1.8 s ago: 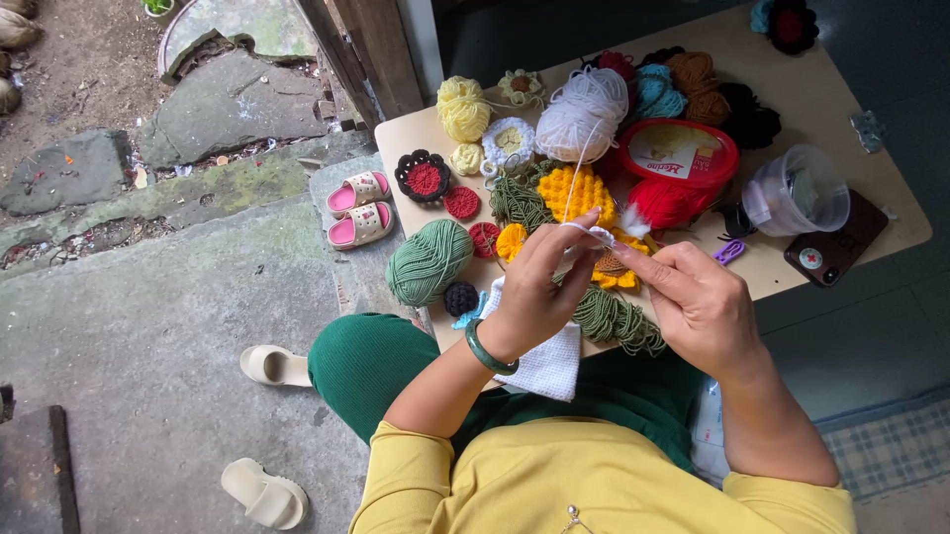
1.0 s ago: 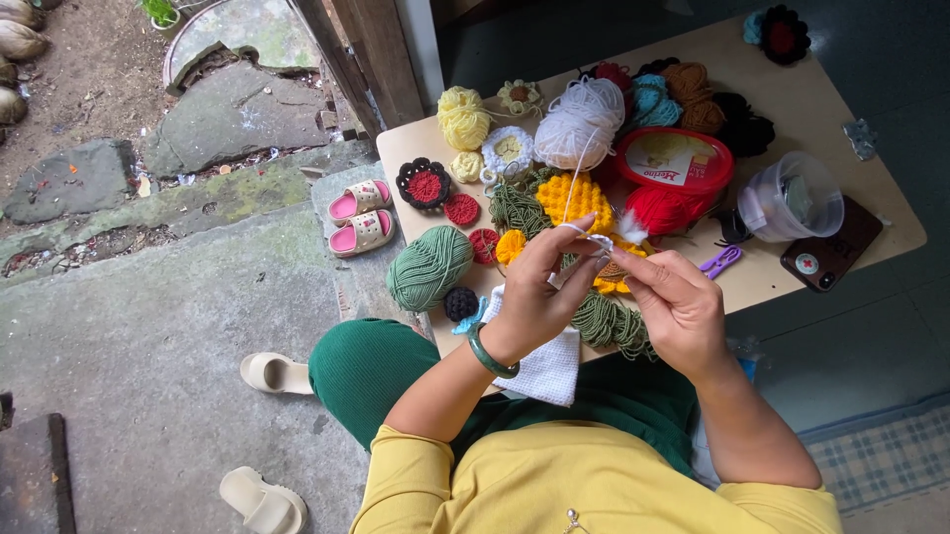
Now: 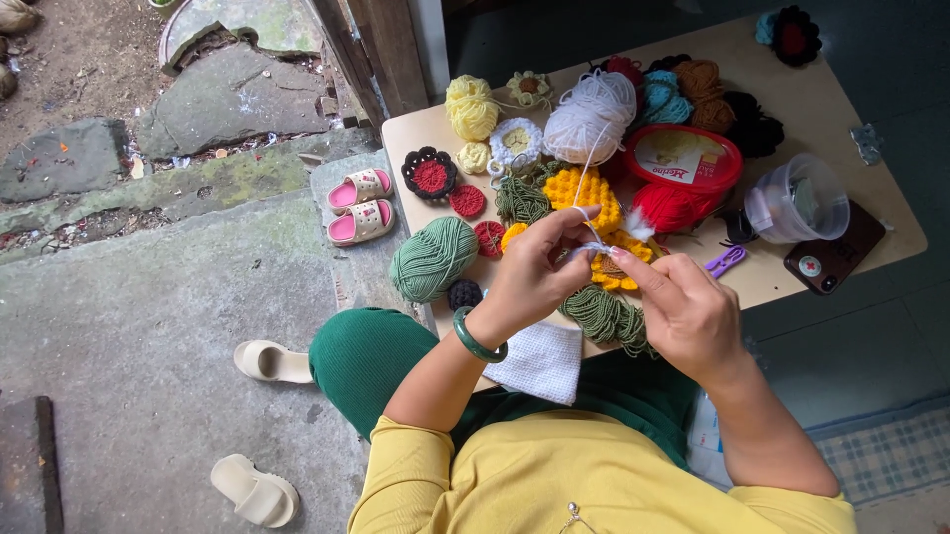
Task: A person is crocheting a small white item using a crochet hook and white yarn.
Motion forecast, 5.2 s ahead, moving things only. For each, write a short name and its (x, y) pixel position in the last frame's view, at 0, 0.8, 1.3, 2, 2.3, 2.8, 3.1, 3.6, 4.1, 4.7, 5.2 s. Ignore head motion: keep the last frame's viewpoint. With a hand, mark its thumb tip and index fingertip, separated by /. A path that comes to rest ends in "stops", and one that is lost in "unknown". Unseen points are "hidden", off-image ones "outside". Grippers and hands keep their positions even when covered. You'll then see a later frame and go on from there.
white crocheted piece with strap: (540, 363) (542, 365) (541, 363) (543, 371) (544, 370) (546, 376) (547, 380) (545, 375) (550, 382) (544, 376) (542, 380)
yellow-handled crochet hook: (619, 257) (635, 267) (657, 282) (645, 280) (639, 273) (659, 260) (632, 261) (676, 270) (650, 270) (658, 275) (651, 281)
left hand: (591, 256)/(595, 211) (606, 265)/(614, 222) (617, 282)/(632, 247) (624, 284)/(632, 238) (610, 277)/(625, 239) (614, 267)/(625, 247) (624, 254)/(621, 217) (622, 253)/(631, 234) (638, 260)/(657, 236) (618, 278)/(635, 252) (637, 286)/(652, 242)
right hand: (651, 275)/(616, 253) (627, 273)/(632, 244) (662, 292)/(654, 264) (646, 285)/(631, 256) (658, 282)/(633, 263) (668, 281)/(630, 258) (636, 265)/(628, 244) (675, 273)/(639, 248) (657, 274)/(646, 241) (665, 282)/(656, 274) (653, 289)/(643, 262)

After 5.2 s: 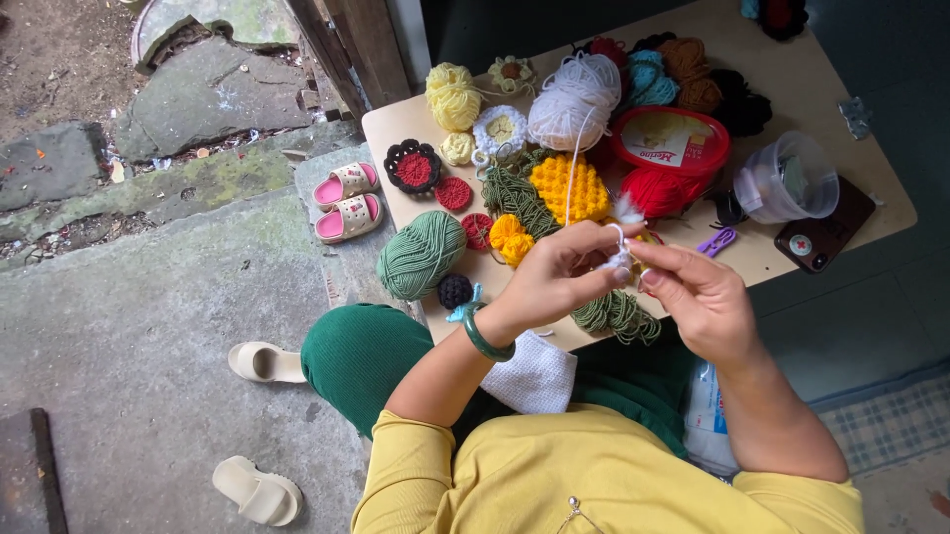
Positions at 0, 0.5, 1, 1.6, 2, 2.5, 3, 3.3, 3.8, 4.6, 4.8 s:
white crocheted piece with strap: (534, 374) (554, 288) (442, 301) (598, 314) (590, 316) (546, 326) (528, 329) (530, 329) stops
yellow-handled crochet hook: (641, 268) (622, 259) (691, 238) (694, 249) (678, 248) (637, 257) (624, 265) (656, 270) (626, 264) (628, 269) (633, 276)
left hand: (627, 275)/(641, 229) (597, 301)/(596, 208) (644, 255)/(672, 201) (685, 254)/(683, 198) (668, 250)/(670, 184) (614, 242)/(617, 187) (594, 257)/(606, 211) (596, 259)/(609, 212) (601, 262)/(609, 208) (602, 259)/(620, 221) (607, 260)/(622, 222)
right hand: (644, 276)/(633, 249) (655, 279)/(621, 247) (701, 257)/(693, 223) (700, 256)/(695, 228) (686, 251)/(678, 222) (641, 259)/(633, 232) (667, 274)/(619, 261) (670, 275)/(625, 263) (646, 278)/(620, 259) (648, 279)/(622, 264) (641, 279)/(624, 257)

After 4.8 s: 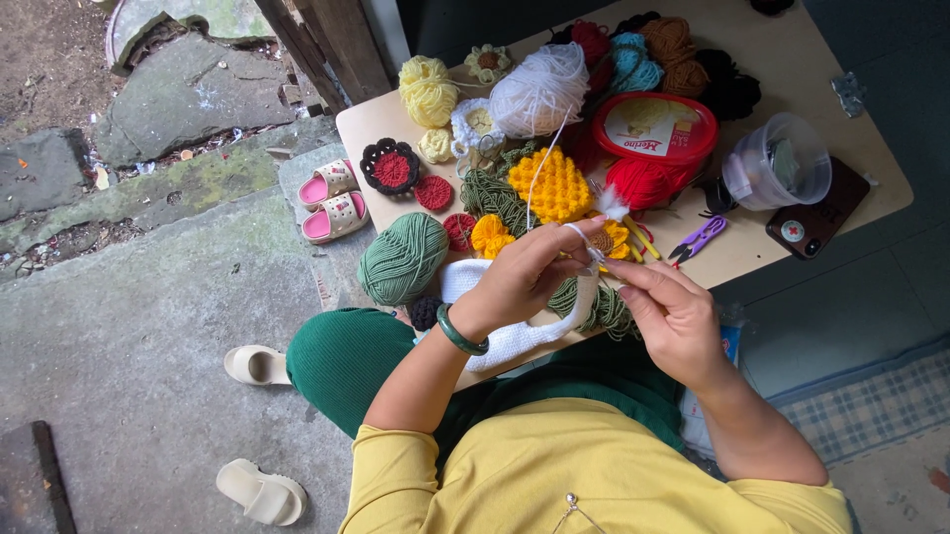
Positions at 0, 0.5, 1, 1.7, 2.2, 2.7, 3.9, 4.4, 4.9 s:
white crocheted piece with strap: (517, 341) (518, 335) (513, 348) (514, 348) (476, 302) (521, 348) (516, 354) (472, 298) (472, 298)
yellow-handled crochet hook: (615, 280) (615, 268) (616, 274) (625, 280) (613, 271) (629, 269) (617, 279) (653, 290) (617, 277)
left hand: (588, 265)/(600, 226) (590, 259)/(582, 193) (585, 260)/(595, 209) (600, 285)/(607, 221) (603, 270)/(613, 229) (602, 273)/(594, 201) (599, 288)/(607, 223) (605, 280)/(611, 222) (609, 280)/(596, 215)
right hand: (623, 283)/(604, 261) (619, 276)/(619, 252) (631, 284)/(612, 275) (629, 285)/(601, 262) (619, 280)/(606, 252) (628, 274)/(625, 247) (641, 288)/(615, 275) (648, 290)/(615, 276) (631, 289)/(611, 271)

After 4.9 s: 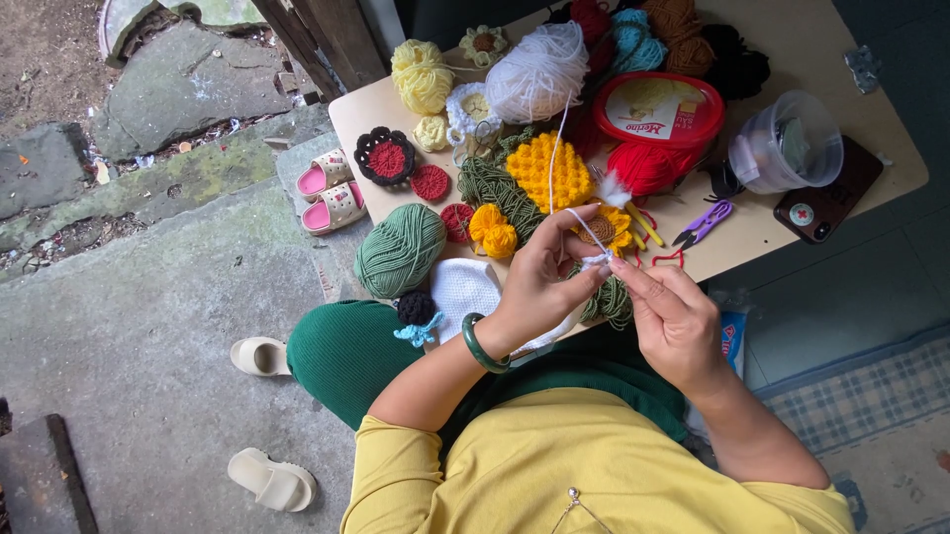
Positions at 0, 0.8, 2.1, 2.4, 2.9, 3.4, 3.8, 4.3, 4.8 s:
white crocheted piece with strap: (469, 292) (472, 297) (466, 295) (517, 347) (514, 350) (515, 347) (520, 347) (467, 291) (467, 292)
yellow-handled crochet hook: (617, 268) (627, 275) (626, 272) (634, 273) (648, 298) (625, 278) (659, 287) (620, 272) (618, 272)
left hand: (610, 271)/(595, 205) (622, 273)/(603, 202) (614, 274)/(614, 215) (599, 273)/(612, 218) (599, 289)/(626, 256) (604, 281)/(614, 247) (605, 277)/(609, 248) (613, 273)/(609, 229) (614, 269)/(606, 234)
right hand: (632, 281)/(612, 263) (633, 276)/(635, 257) (631, 277)/(623, 244) (632, 278)/(627, 263) (658, 300)/(643, 287) (648, 288)/(625, 273) (654, 291)/(624, 279) (632, 284)/(613, 263) (634, 285)/(616, 268)

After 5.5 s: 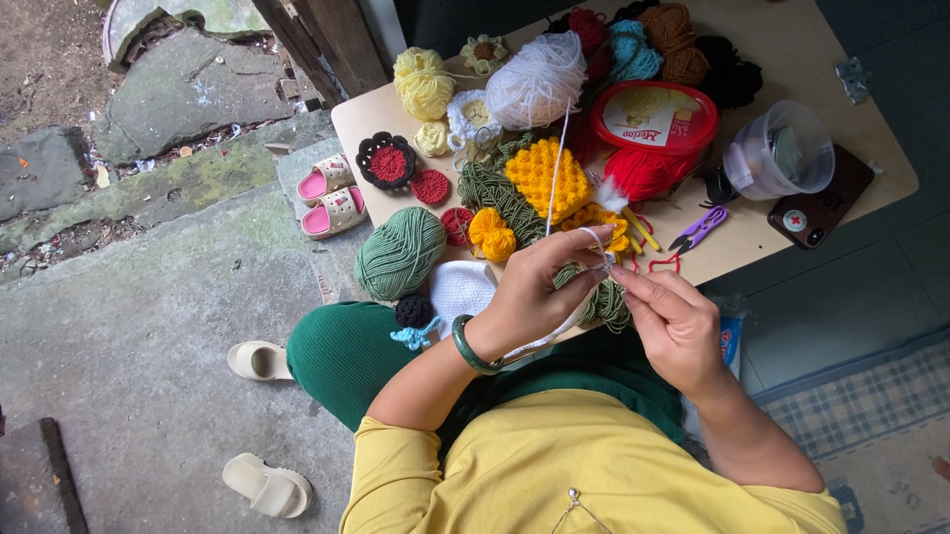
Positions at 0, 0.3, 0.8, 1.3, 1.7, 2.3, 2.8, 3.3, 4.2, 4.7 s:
white crocheted piece with strap: (465, 294) (466, 294) (467, 297) (462, 293) (462, 295) (462, 303) (514, 347) (516, 348) (506, 346) (517, 347)
yellow-handled crochet hook: (619, 282) (618, 273) (626, 280) (620, 269) (620, 273) (631, 285) (630, 277) (648, 300) (618, 279) (649, 289)
left hand: (606, 272)/(609, 237) (598, 270)/(608, 234) (611, 270)/(617, 229) (605, 269)/(603, 214) (597, 266)/(606, 217) (618, 281)/(636, 257) (606, 276)/(626, 231) (608, 293)/(635, 269) (587, 278)/(606, 254) (595, 281)/(605, 260)
right hand: (624, 291)/(610, 270) (629, 288)/(613, 268) (628, 283)/(623, 259) (623, 277)/(618, 262) (644, 281)/(623, 274) (638, 291)/(628, 258) (633, 280)/(630, 267) (654, 303)/(642, 280) (654, 303)/(625, 282) (653, 301)/(618, 285)

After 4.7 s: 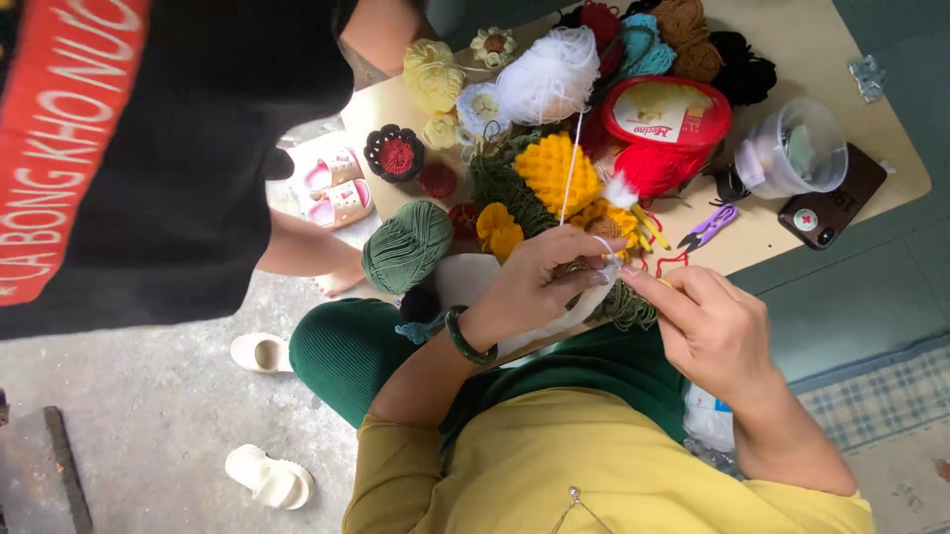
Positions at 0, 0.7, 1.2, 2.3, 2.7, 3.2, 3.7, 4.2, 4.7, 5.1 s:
white crocheted piece with strap: (527, 338) (477, 289) (474, 284) (528, 339) (523, 341) (522, 328) (463, 284) (588, 311) (533, 380) (520, 379)
yellow-handled crochet hook: (661, 282) (633, 272) (633, 267) (636, 266) (642, 277) (656, 255) (648, 276) (684, 280) (599, 222) (570, 225)
white yarn ball: (548, 76) (548, 76) (548, 76) (548, 76) (548, 76) (548, 76) (538, 95) (527, 115) (535, 109) (535, 109)
left hand: (607, 273)/(617, 252) (619, 266)/(619, 221) (609, 265)/(621, 226) (612, 264)/(618, 223) (601, 265)/(614, 243) (601, 252)/(613, 196) (614, 289)/(614, 238) (623, 335)/(623, 229) (569, 246)/(553, 181) (536, 250)/(531, 182)
right hand: (664, 294)/(629, 278) (641, 280)/(635, 263) (663, 280)/(630, 262) (640, 270)/(635, 255) (648, 283)/(640, 278) (661, 260)/(645, 229) (661, 287)/(648, 273) (698, 301)/(689, 272) (600, 233)/(586, 198) (594, 250)/(571, 222)

